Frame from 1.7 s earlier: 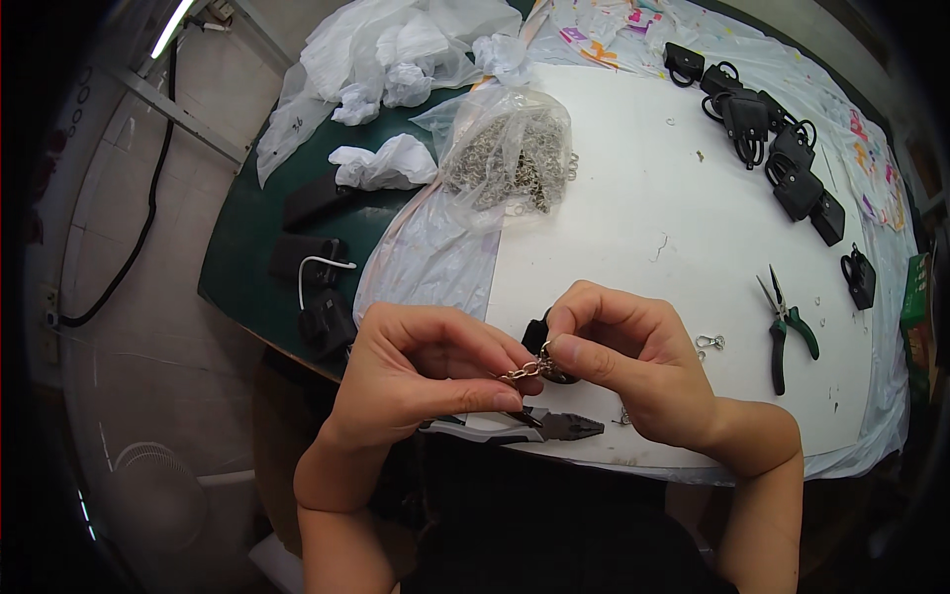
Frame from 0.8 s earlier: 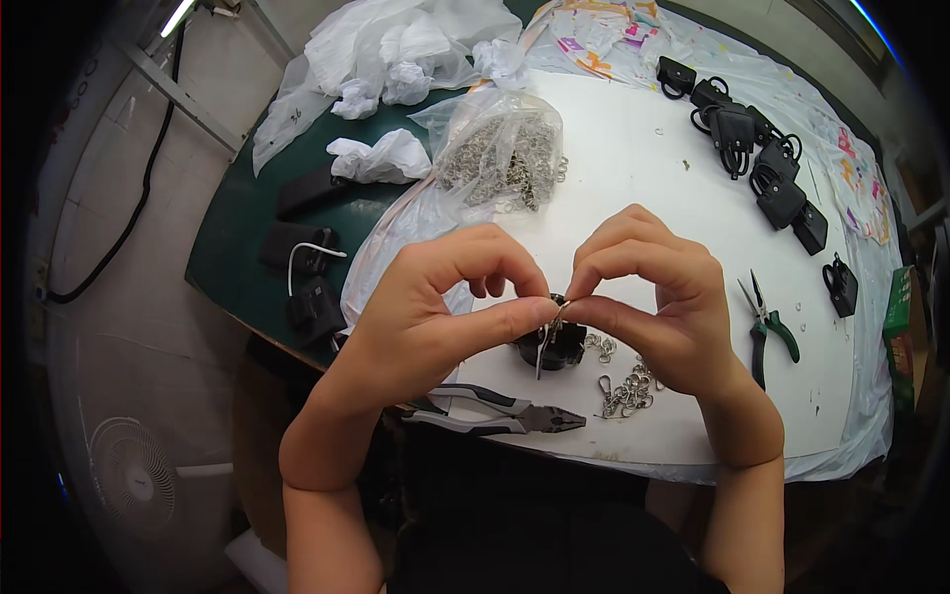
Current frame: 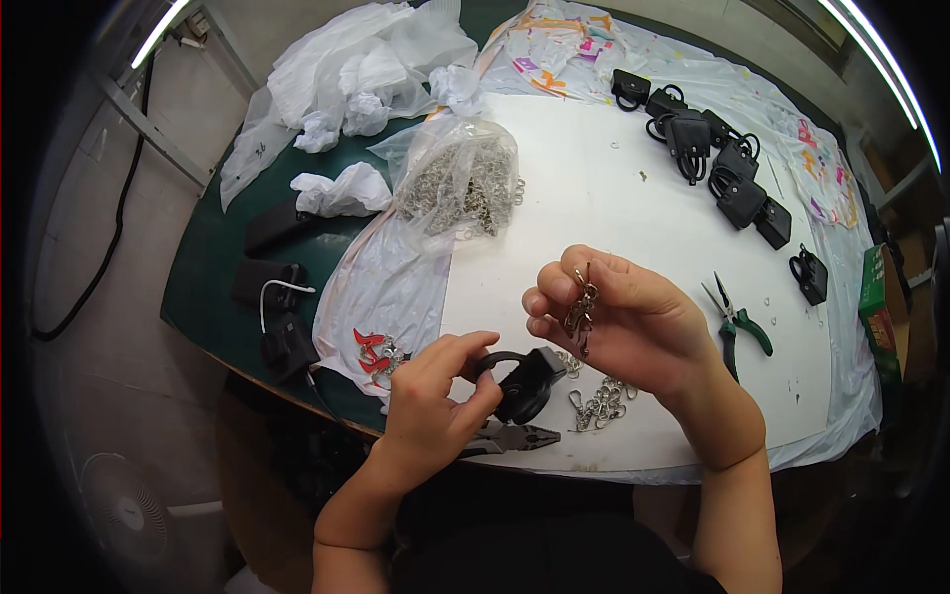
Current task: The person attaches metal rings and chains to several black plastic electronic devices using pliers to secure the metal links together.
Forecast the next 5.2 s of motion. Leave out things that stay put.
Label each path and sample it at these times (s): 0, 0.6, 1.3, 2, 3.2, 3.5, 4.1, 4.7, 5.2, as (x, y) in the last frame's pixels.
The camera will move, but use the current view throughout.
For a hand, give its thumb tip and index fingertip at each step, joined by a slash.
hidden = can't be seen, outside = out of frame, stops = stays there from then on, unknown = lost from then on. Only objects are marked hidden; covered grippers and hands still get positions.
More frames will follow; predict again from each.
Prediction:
black mini handbag: (528, 383) (508, 396) (513, 408) (516, 414) (551, 365) (533, 385) (540, 397) (529, 384) (516, 391)
shoe charm with chain: (582, 312) (550, 363) hidden hidden (587, 405) (572, 414) (576, 430) (578, 406) (564, 413)
gray and black combination pliers: (502, 438) (502, 438) (502, 438) (502, 438) (442, 448) (466, 432) (471, 433) (455, 413) (442, 420)
green needle-nose pliers: (733, 321) (733, 321) (733, 321) (733, 321) (733, 321) (733, 321) (733, 321) (731, 335) (621, 432)
left hand: (494, 375)/(491, 341) (502, 365)/(499, 345) (505, 389)/(496, 366) (518, 398)/(503, 372) (424, 472)/(406, 449) (438, 461)/(410, 434) (419, 450)/(417, 422) (417, 422)/(422, 377) (411, 423)/(407, 383)
right hand: (598, 264)/(583, 280) (530, 385)/(535, 378) (523, 387)/(520, 367) (537, 390)/(519, 376) (580, 412)/(593, 402) (572, 429)/(579, 419) (579, 438)/(590, 407) (718, 369)/(728, 335) (628, 470)/(645, 390)

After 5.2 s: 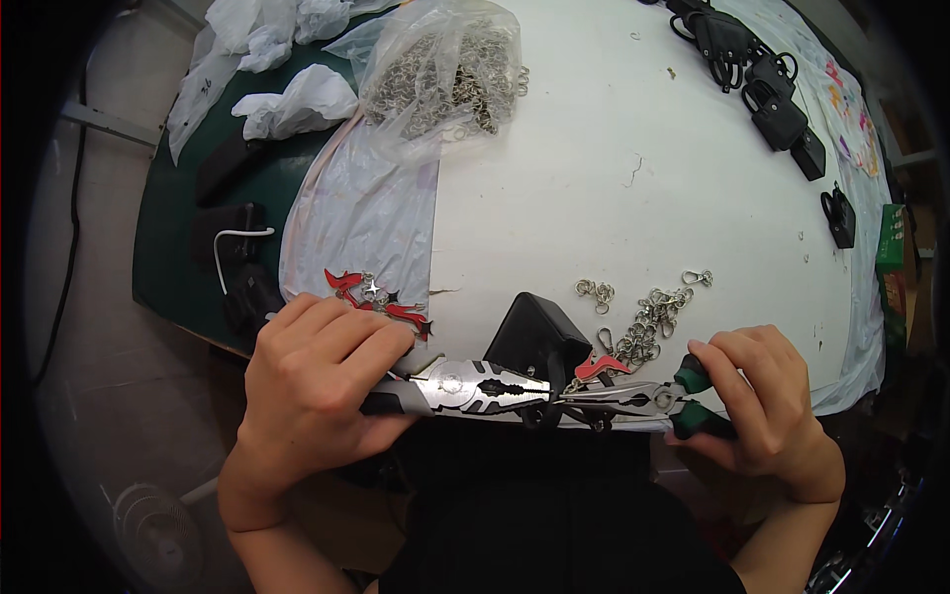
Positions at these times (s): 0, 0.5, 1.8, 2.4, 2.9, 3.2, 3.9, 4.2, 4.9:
black mini handbag: (537, 343) (524, 326) (567, 346) (543, 330) (527, 343) (523, 344) (527, 339) (530, 330) (551, 335)
shoe charm with chain: (598, 368) (596, 359) (615, 335) (565, 287) (556, 292) (549, 295) (557, 306) (559, 304) (592, 321)
gray and black combination pliers: (445, 388) (445, 385) (492, 381) stops
green needle-nose pliers: (671, 398) (670, 409) (776, 273) stops
bunch of silver jump rings: (595, 293) (595, 293) (595, 293) (595, 293) (595, 293) (595, 293) (595, 293) (590, 295) (625, 298)
left hand: (406, 390)/(394, 345) (398, 364)/(390, 325) (563, 317)/(569, 285) (549, 313)/(551, 283) (532, 298)/(524, 280) (530, 307)/(528, 277) (511, 300)/(509, 273) (502, 304)/(507, 284) (535, 472)/(536, 433)
right hand: (669, 434)/(699, 344) (655, 463)/(680, 370) (771, 292)/(791, 265) (637, 307)/(637, 278) (622, 300)/(621, 286) (561, 328)/(565, 290) (632, 283)/(631, 263) (610, 300)/(612, 290) (635, 302)/(640, 297)

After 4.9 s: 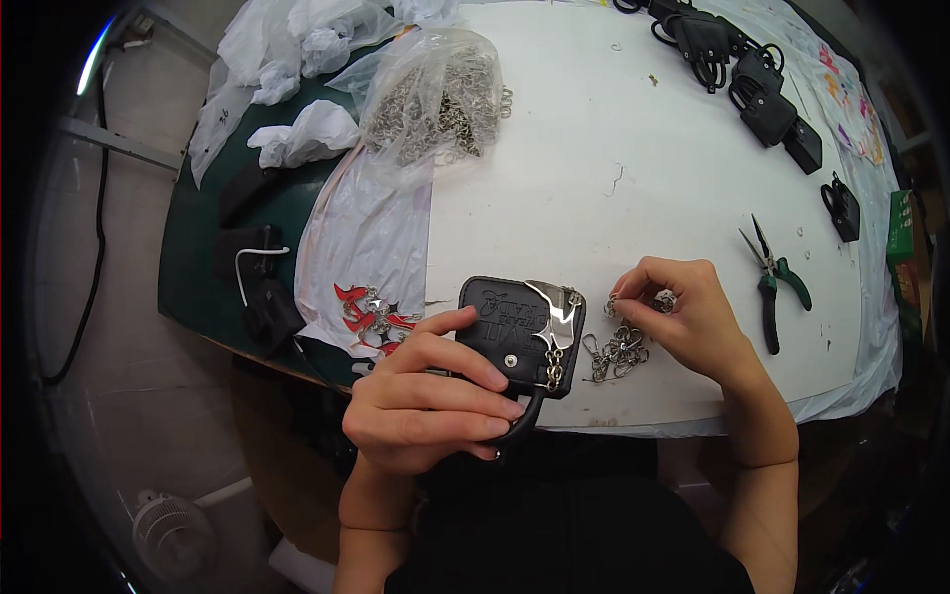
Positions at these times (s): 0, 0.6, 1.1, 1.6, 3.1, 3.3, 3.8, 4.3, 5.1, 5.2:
black mini handbag: (518, 336) (512, 345) (498, 357) (477, 295) hidden hidden hidden hidden hidden hidden
shoe charm with chain: (557, 322) (560, 333) (520, 328) hidden hidden hidden hidden hidden hidden hidden
bunch of silver jump rings: (613, 304) (620, 300) (617, 288) (624, 292) (619, 250) (621, 282) (655, 258) (688, 233) (692, 261) (692, 256)
left hand: (503, 463)/(504, 426) (505, 474)/(504, 464) (454, 413)/(462, 371) (364, 289)/(381, 274) (584, 277)/(587, 258) (605, 282)/(608, 264) (666, 286)/(673, 275) (678, 226)/(674, 237) (669, 269)/(674, 261) (662, 273)/(678, 256)
right hand: (624, 308)/(628, 303) (628, 300)/(637, 296) (628, 286)/(634, 283) (634, 279)/(636, 278) (630, 254)/(625, 242) (633, 242)/(630, 233) (729, 229)/(717, 216) (699, 254)/(692, 250) (703, 257)/(691, 264) (699, 256)/(688, 259)

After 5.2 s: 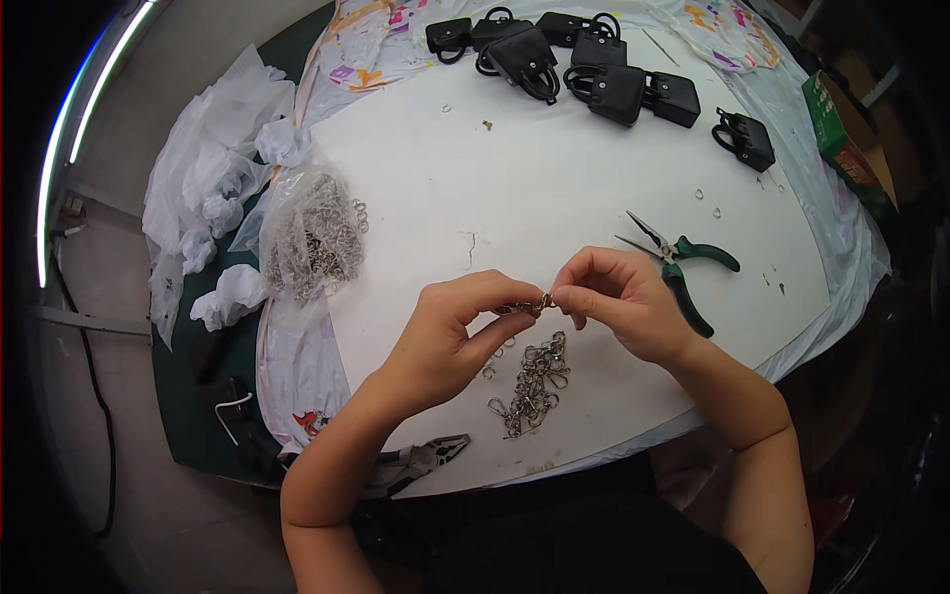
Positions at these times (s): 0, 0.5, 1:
bunch of silver jump rings: (543, 303) (536, 336) (530, 372)
left hand: (530, 325)/(540, 302) (530, 340)/(526, 325) (524, 391)/(512, 377)
right hand: (556, 296)/(553, 300) (540, 332)/(545, 334) (567, 349)/(563, 321)

